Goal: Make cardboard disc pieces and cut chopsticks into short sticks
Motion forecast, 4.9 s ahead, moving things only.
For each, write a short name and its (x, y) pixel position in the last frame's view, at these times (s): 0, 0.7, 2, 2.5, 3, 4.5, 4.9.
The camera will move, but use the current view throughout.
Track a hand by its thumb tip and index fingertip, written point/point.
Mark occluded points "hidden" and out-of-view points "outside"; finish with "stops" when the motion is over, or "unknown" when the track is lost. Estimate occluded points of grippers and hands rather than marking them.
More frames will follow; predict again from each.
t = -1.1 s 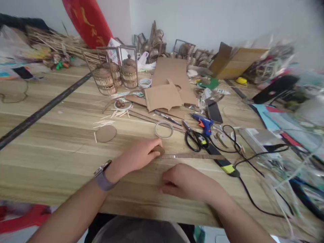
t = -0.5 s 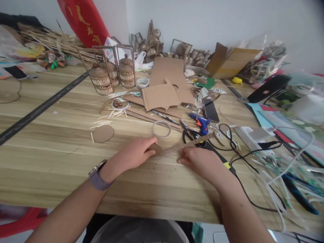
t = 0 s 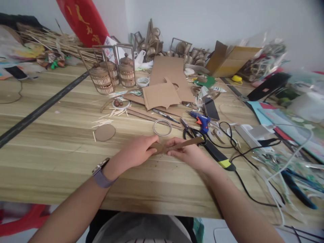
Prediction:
cardboard disc with barcode label: (157, 147) (156, 147) (158, 148) (158, 148) (160, 152) (178, 143) (182, 142)
corrugated cardboard strip: (183, 144) (179, 143) (177, 139) (169, 139) (158, 147) (199, 144) (202, 141)
left hand: (155, 149)/(156, 149) (155, 149)/(155, 148) (156, 150)/(157, 148) (156, 151)/(158, 147) (158, 150)/(160, 150) (169, 148)/(165, 154) (169, 144)/(174, 146)
right hand: (168, 153)/(166, 149) (166, 155)/(167, 150) (164, 153)/(166, 149) (163, 152)/(165, 152) (166, 153)/(167, 156) (176, 142)/(174, 142) (183, 139)/(177, 138)

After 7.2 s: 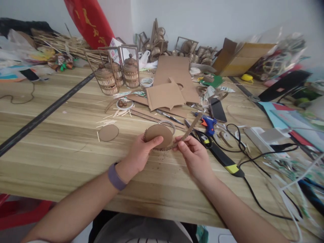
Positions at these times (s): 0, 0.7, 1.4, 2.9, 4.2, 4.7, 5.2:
cardboard disc with barcode label: (158, 135) (153, 129) (160, 137) (162, 141) (161, 139) (163, 141) (163, 141)
left hand: (164, 137)/(164, 133) (157, 129)/(157, 126) (167, 140)/(165, 135) (168, 144)/(166, 138) (168, 142)/(166, 137) (169, 145)/(167, 139) (170, 146)/(167, 140)
right hand: (178, 142)/(177, 141) (179, 142)/(177, 139) (179, 142)/(178, 139) (175, 144)/(177, 148) (179, 142)/(176, 139) (175, 144)/(176, 148) (174, 145)/(174, 147)

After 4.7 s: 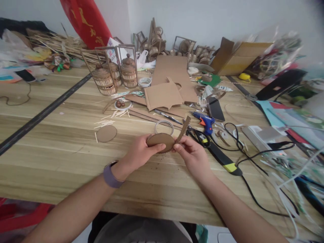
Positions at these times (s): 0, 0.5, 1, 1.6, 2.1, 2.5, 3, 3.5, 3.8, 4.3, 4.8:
cardboard disc with barcode label: (161, 141) (161, 141) (162, 140) (161, 143) (163, 145) (163, 146) (164, 146) (166, 148) (167, 150) stops
corrugated cardboard strip: (178, 140) (176, 139) (179, 138) (178, 140) (177, 142) (176, 142) (175, 142) (171, 143) (170, 144) (170, 147) (170, 148)
left hand: (167, 145)/(165, 139) (168, 146)/(166, 140) (156, 131)/(165, 132) (158, 134)/(164, 134) (163, 139)/(166, 138) (164, 139)/(166, 141) (165, 140)/(167, 142) (166, 141)/(168, 143) (168, 143)/(170, 144) (169, 146)/(170, 146) (170, 146)/(169, 146)
right hand: (173, 144)/(174, 148) (172, 145)/(172, 147) (173, 144)/(173, 145) (171, 146)/(169, 141) (178, 143)/(174, 141) (177, 144)/(174, 144) (176, 145)/(173, 144) (174, 147)/(169, 143) (173, 148)/(169, 143) (171, 150)/(169, 147) (171, 151)/(169, 149)

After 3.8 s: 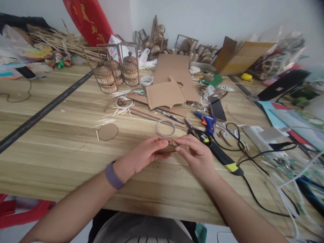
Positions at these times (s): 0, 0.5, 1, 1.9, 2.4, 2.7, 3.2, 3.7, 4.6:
cardboard disc with barcode label: (169, 148) (169, 150) (169, 150) (163, 148) (166, 150) (166, 151) (169, 155) (170, 151) (166, 142)
corrugated cardboard strip: (173, 143) (172, 146) (172, 148) (172, 153) (176, 159) (178, 161) (180, 166) (183, 161) (172, 154)
left hand: (171, 142)/(172, 143) (172, 145)/(172, 145) (172, 145)/(171, 145) (171, 155)/(170, 144) (170, 161)/(171, 140) (171, 163)/(173, 141) (173, 171)/(177, 143) (180, 173)/(169, 131) (154, 129)/(176, 144)
right hand: (175, 147)/(171, 142) (173, 149)/(171, 146) (173, 150)/(171, 148) (174, 156)/(170, 153) (175, 166)/(176, 135) (178, 164)/(175, 129) (180, 175)/(174, 130) (182, 170)/(173, 130) (180, 137)/(176, 152)

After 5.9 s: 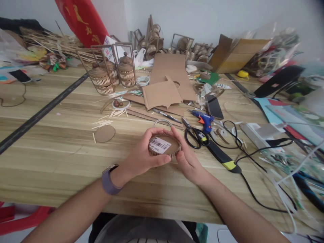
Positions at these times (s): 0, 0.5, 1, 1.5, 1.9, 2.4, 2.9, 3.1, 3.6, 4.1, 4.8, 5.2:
cardboard disc with barcode label: (164, 144) (164, 146) (163, 146) (164, 145) (166, 146) (167, 146) (167, 147) (167, 147) (164, 145) (159, 141) (155, 146) (158, 149)
corrugated cardboard strip: (174, 155) (175, 156) (175, 156) (174, 157) (178, 155) (179, 155) (179, 154) (179, 154) (177, 156) (153, 154) (151, 162) (165, 139)
left hand: (173, 159)/(166, 132) (174, 161)/(164, 133) (174, 160)/(164, 134) (175, 171)/(159, 130) (175, 166)/(163, 129) (176, 166)/(166, 130) (176, 167)/(167, 130) (176, 166)/(167, 131) (174, 165)/(158, 125) (147, 127)/(157, 120) (148, 129)/(158, 132) (150, 131)/(162, 135)
right hand: (179, 154)/(172, 126) (176, 158)/(170, 131) (174, 158)/(171, 131) (172, 161)/(179, 126) (176, 162)/(178, 128) unknown

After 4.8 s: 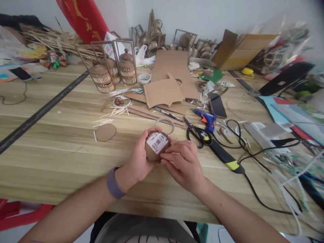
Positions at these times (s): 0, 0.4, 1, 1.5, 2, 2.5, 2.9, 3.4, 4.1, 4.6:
corrugated cardboard strip: (153, 161) (167, 138) (167, 140) (166, 140) (165, 140) (165, 140) (165, 141) (165, 140) stops
left hand: (149, 128)/(159, 131) (152, 130)/(163, 134) (153, 135)/(165, 137) (152, 134)/(164, 137) (151, 134)/(163, 136) (152, 132)/(162, 135) (153, 132)/(162, 136) (153, 132)/(163, 136) (150, 131)/(161, 133) (157, 134)/(165, 136)
right hand: (164, 158)/(162, 157) (165, 154)/(161, 154) (166, 154)/(162, 157) (165, 154)/(161, 158) (164, 155)/(160, 158) (164, 154)/(160, 157) (166, 152)/(162, 154) (164, 154)/(160, 154) (166, 154)/(162, 153) (167, 156)/(164, 156)

